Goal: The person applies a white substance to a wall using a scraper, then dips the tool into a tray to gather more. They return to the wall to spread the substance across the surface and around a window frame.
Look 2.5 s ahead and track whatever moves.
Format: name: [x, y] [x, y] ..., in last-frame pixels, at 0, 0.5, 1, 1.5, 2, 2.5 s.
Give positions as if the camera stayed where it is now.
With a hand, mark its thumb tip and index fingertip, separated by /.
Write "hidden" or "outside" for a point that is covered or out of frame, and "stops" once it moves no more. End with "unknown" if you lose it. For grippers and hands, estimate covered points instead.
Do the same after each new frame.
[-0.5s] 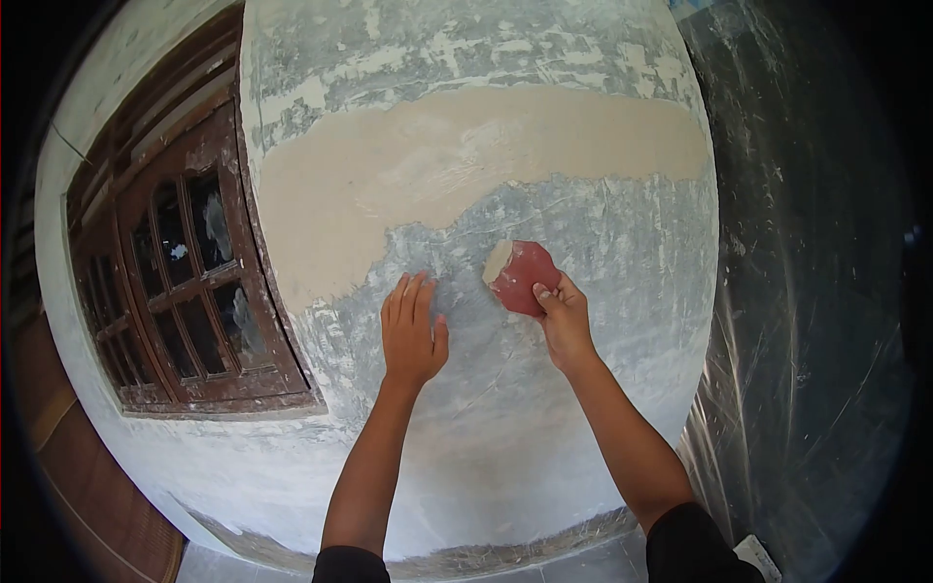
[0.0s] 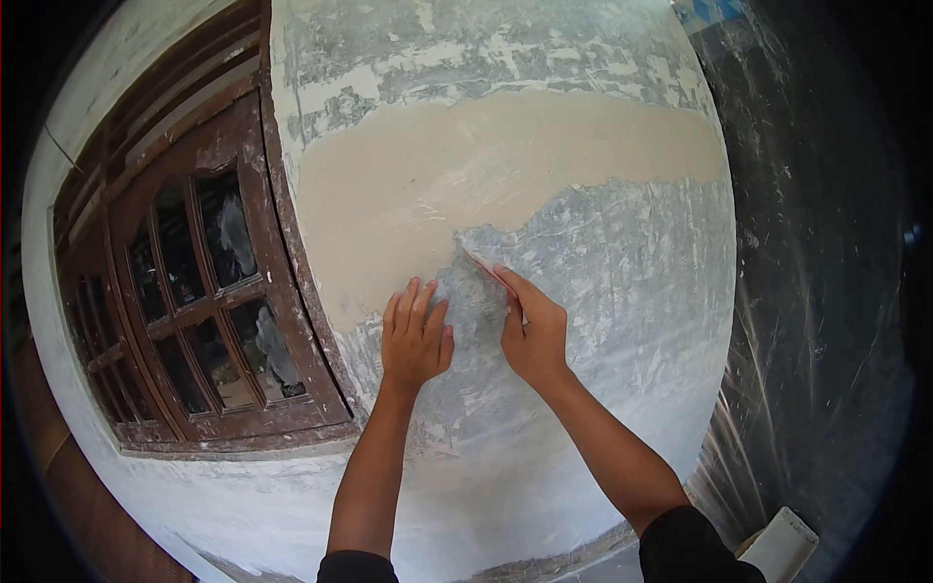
red plastic scraper: [490, 271] [465, 283] [490, 313] [499, 207] [449, 236] [526, 208]
left hand: [443, 325]/[441, 298] [440, 327]/[431, 306] [445, 328]/[437, 305] [453, 338]/[464, 309] stops
right hand: [511, 298]/[503, 267] [465, 312]/[454, 283] [513, 334]/[498, 298] [495, 219]/[494, 175] [463, 232]/[465, 189] [525, 208]/[540, 171]

